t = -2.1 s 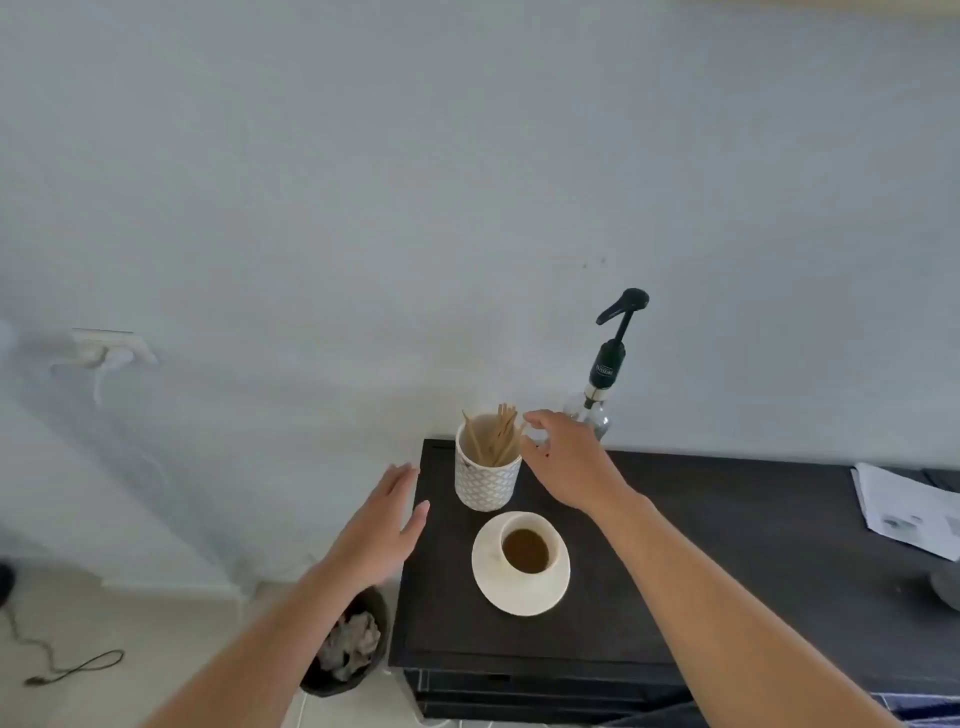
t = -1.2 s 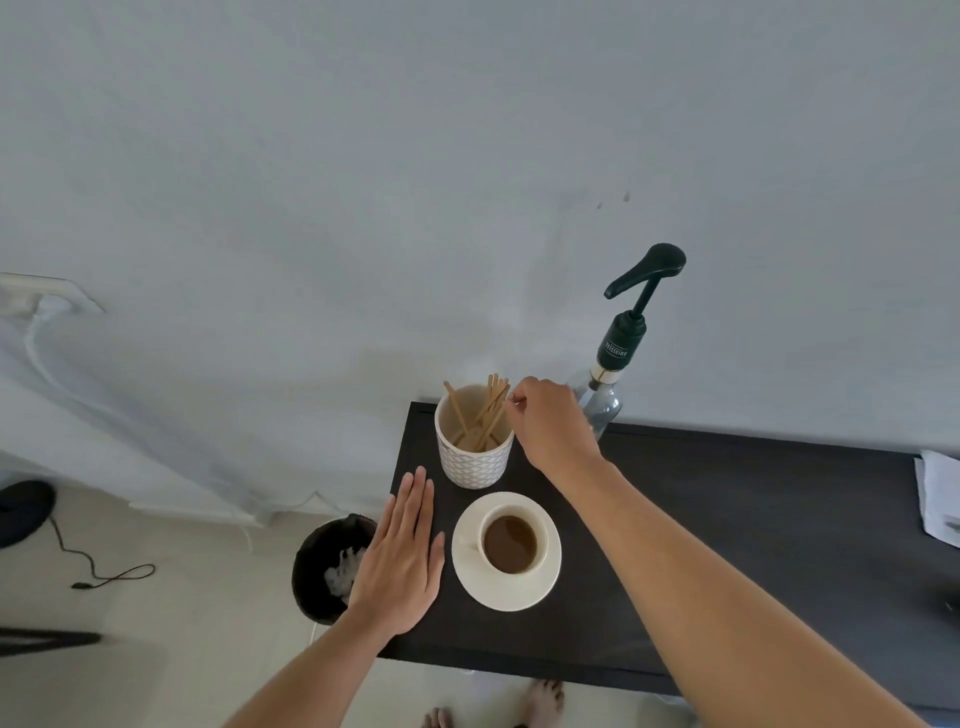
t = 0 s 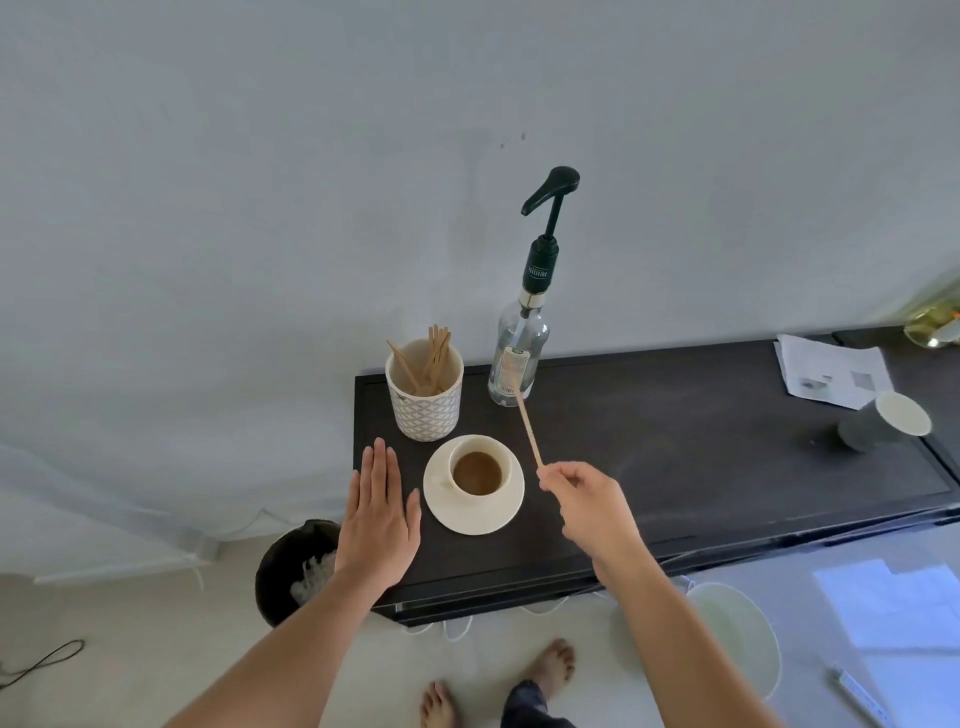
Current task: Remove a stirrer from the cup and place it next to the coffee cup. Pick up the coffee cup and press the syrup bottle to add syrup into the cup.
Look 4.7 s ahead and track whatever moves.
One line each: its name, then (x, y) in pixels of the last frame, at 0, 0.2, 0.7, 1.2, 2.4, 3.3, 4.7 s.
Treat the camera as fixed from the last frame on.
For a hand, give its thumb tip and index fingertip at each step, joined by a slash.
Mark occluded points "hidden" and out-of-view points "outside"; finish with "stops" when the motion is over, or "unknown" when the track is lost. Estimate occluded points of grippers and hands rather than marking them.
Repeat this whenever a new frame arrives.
wooden stirrer: (526, 425) (525, 458) (505, 475) (508, 480) (514, 464) stops
white coffee cup: (477, 471) (477, 471) (477, 471) (477, 471) (477, 471) (482, 471) (498, 292)
left hand: (412, 493)/(384, 454) (413, 491)/(385, 452) (413, 488)/(385, 451) (414, 488)/(386, 450) (420, 462)/(427, 465) (444, 467)/(452, 495) (440, 253)/(444, 310)
right hand: (548, 469)/(542, 475) (544, 509)/(536, 520) (518, 517)/(514, 538) (524, 521)/(520, 548) (532, 469)/(545, 428) (531, 468)/(546, 427) (596, 80)/(556, 125)

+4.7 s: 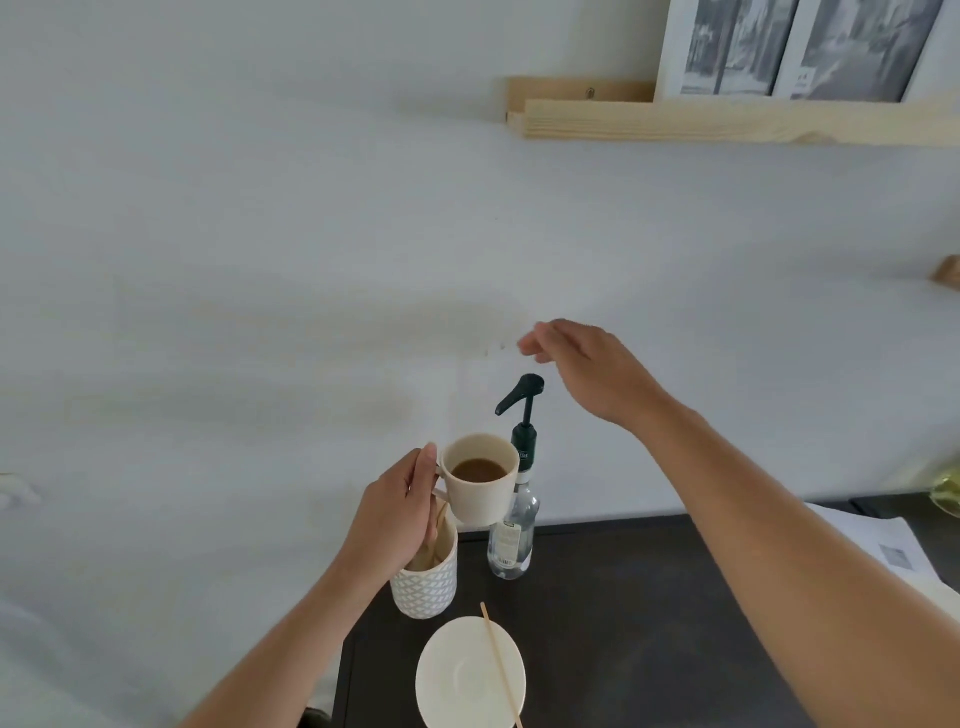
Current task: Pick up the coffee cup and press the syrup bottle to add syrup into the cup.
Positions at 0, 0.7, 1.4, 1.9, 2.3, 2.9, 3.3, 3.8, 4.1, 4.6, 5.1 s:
white coffee cup: (480, 477) (482, 449) stops
left hand: (428, 447)/(431, 494) (428, 419)/(431, 464) stops
right hand: (545, 324)/(521, 350) (525, 364)/(518, 409) (517, 371)/(526, 418) (515, 363)/(526, 411) (519, 364)/(530, 413) (516, 369)/(517, 413) (523, 371)/(528, 411) (521, 370)/(536, 417) (517, 372)/(532, 414) (518, 377)/(528, 415) (518, 368)/(531, 417)

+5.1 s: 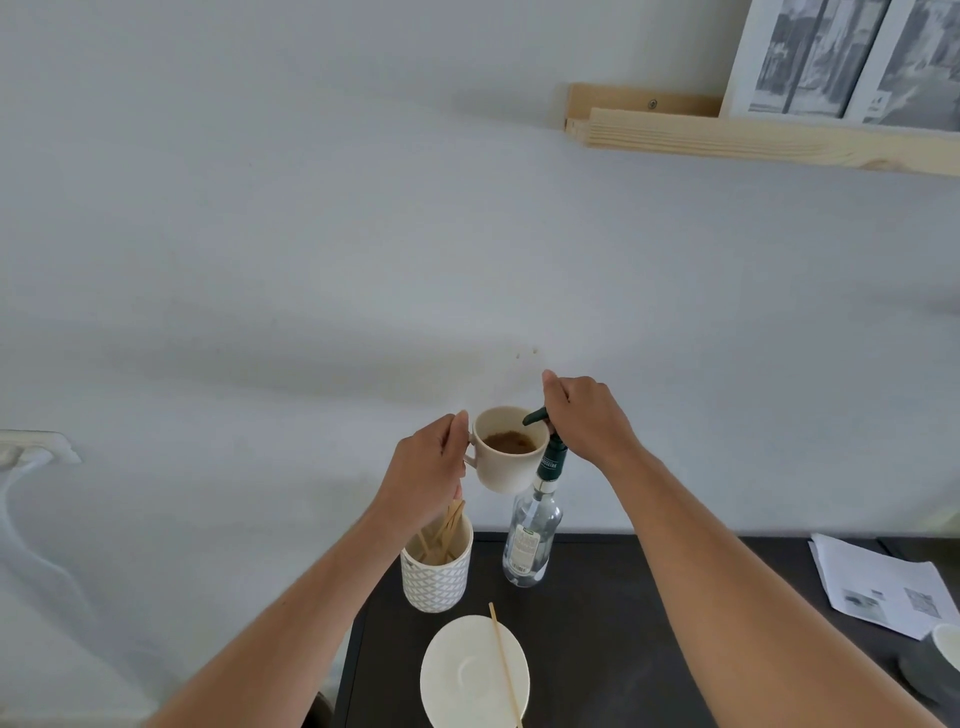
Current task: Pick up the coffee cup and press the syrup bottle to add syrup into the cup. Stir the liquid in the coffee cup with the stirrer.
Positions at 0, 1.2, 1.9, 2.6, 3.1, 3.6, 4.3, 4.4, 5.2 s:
wooden stirrer: (506, 666) (506, 666) (506, 666) (506, 666) (506, 666) (506, 662) (507, 595) (498, 608) (484, 646)
white coffee cup: (509, 446) (479, 524) (453, 642) (470, 655) stops
left hand: (458, 411)/(455, 453) (428, 496)/(430, 544) (412, 626)/(411, 670) (432, 647)/(431, 685) (404, 656)/(406, 620) (409, 674)/(405, 621) (410, 675)/(405, 624) (409, 674)/(404, 623) (409, 651)/(422, 655)
right hand: (550, 371)/(559, 422) (613, 434)/(580, 443) (550, 651)/(559, 603) (548, 651)/(560, 604) (546, 653)/(555, 603) (513, 717)/(539, 701) (568, 625)/(565, 620) (561, 631)/(558, 626) (514, 626)/(509, 625)

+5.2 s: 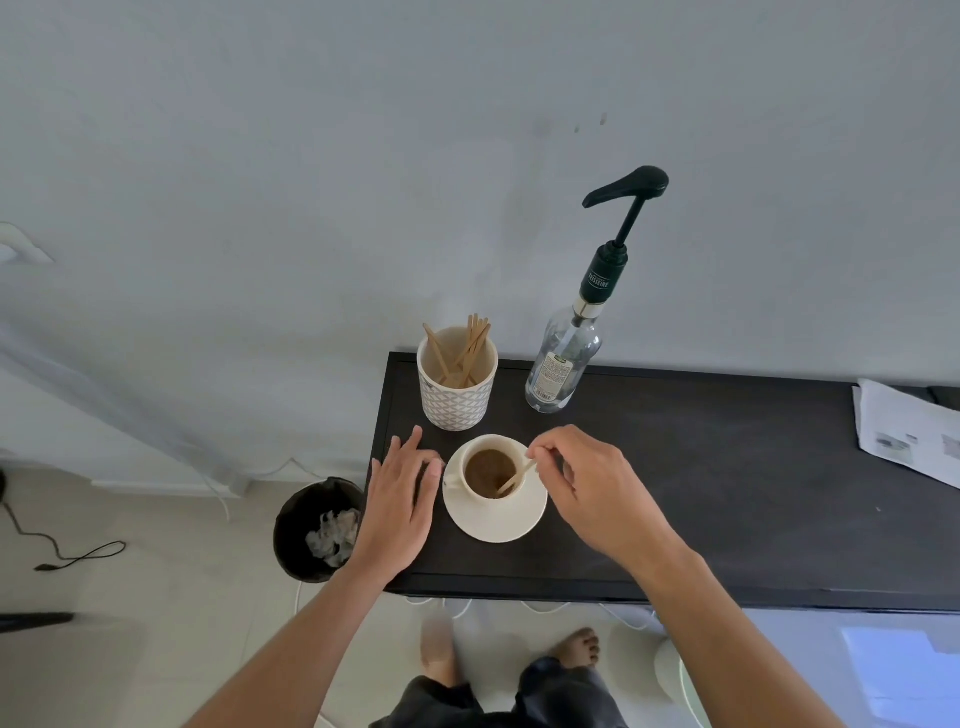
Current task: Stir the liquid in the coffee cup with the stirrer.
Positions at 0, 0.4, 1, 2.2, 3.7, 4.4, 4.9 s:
wooden stirrer: (518, 476) (526, 458) (518, 480) (523, 467) (508, 457) (521, 478) (508, 457)
left hand: (431, 466)/(443, 468) (450, 471)/(452, 484) (455, 467)/(458, 490) (457, 469)/(461, 493) (458, 476)/(460, 503) stops

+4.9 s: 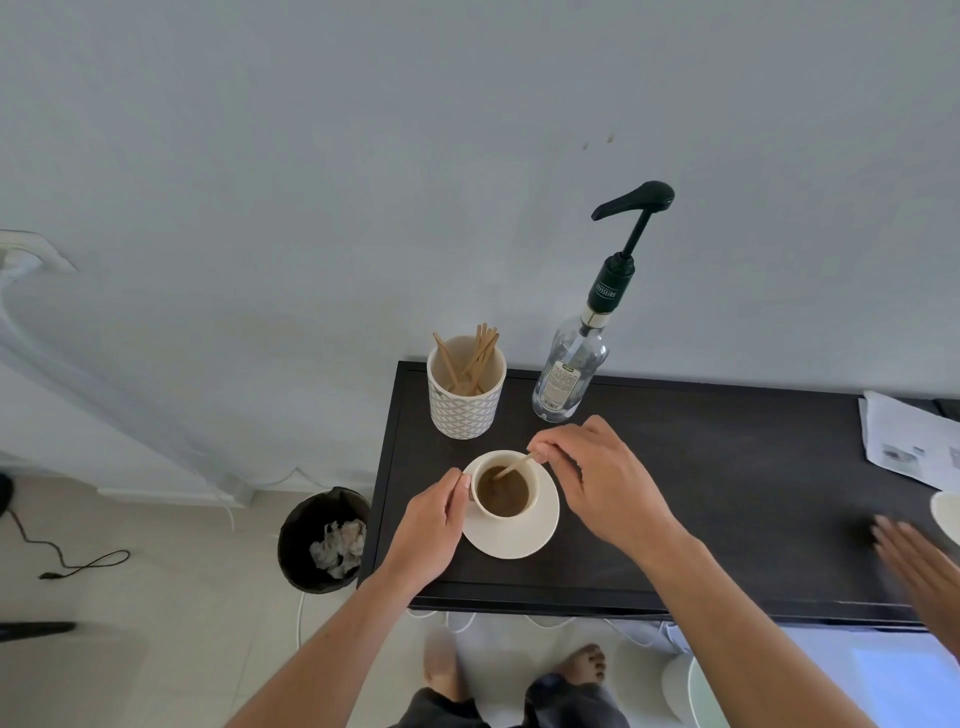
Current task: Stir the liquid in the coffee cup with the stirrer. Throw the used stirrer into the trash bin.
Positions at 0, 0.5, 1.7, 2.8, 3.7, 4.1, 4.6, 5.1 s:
wooden stirrer: (516, 464) (531, 456) (513, 472) (547, 488) (553, 490) (557, 490) (393, 486) (277, 503)
left hand: (468, 481)/(471, 508) (468, 480)/(470, 506) (470, 481)/(472, 508) (446, 469)/(461, 488) (429, 526)/(409, 479) (428, 535)/(396, 486) (326, 546)/(296, 493) (203, 547)/(181, 505)
right hand: (547, 448)/(538, 451) (561, 444)/(549, 447) (543, 458)/(534, 462) (582, 490)/(575, 487) (601, 506)/(599, 501) (608, 511)/(603, 514) (449, 508)/(441, 512) (312, 502)/(305, 522)

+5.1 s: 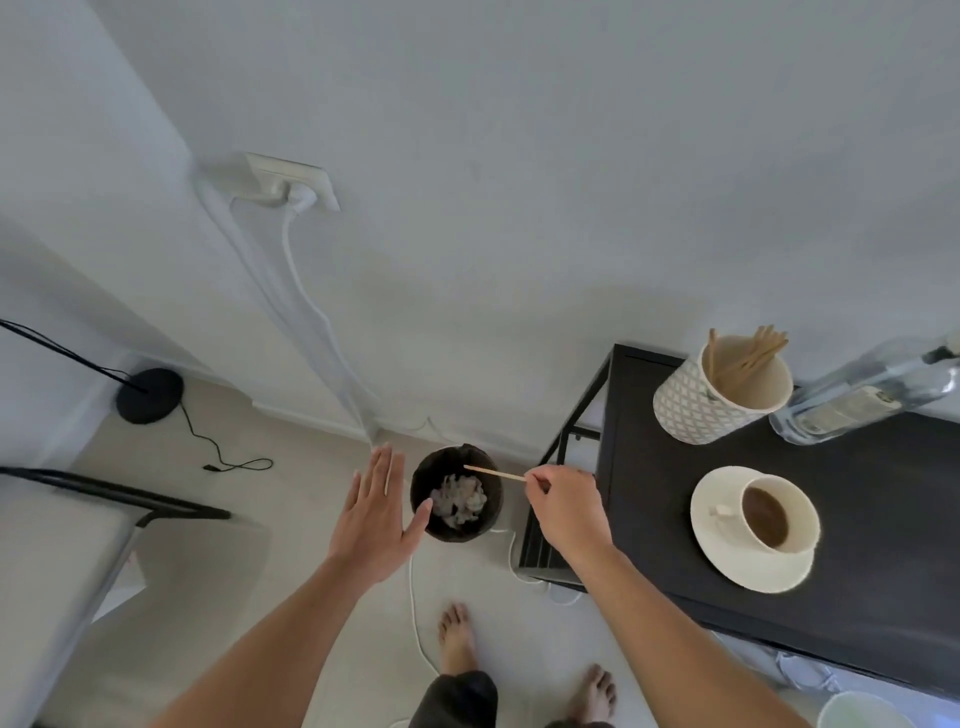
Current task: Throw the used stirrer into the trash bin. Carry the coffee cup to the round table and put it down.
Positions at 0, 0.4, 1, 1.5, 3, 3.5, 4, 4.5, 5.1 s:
wooden stirrer: (498, 473) (465, 475) hidden hidden hidden hidden hidden hidden hidden
white coffee cup: (771, 515) (771, 515) (771, 515) (771, 515) (768, 514) (768, 515) (771, 515) (770, 517) (750, 519)
left hand: (426, 500)/(395, 452) (413, 493)/(384, 451) (452, 475)/(427, 433) (561, 461)/(550, 434) (784, 561)/(767, 481) (757, 481)/(706, 465) (752, 490)/(713, 507) (749, 497)/(718, 511) (730, 503)/(708, 517)
right hand: (534, 480)/(526, 499) (487, 469)/(495, 472) (506, 470)/(527, 449) (641, 468)/(651, 435) (770, 595)/(804, 512) (791, 592)/(811, 514) (830, 512)/(805, 534) (828, 520)/(801, 534) (808, 516)/(781, 532)

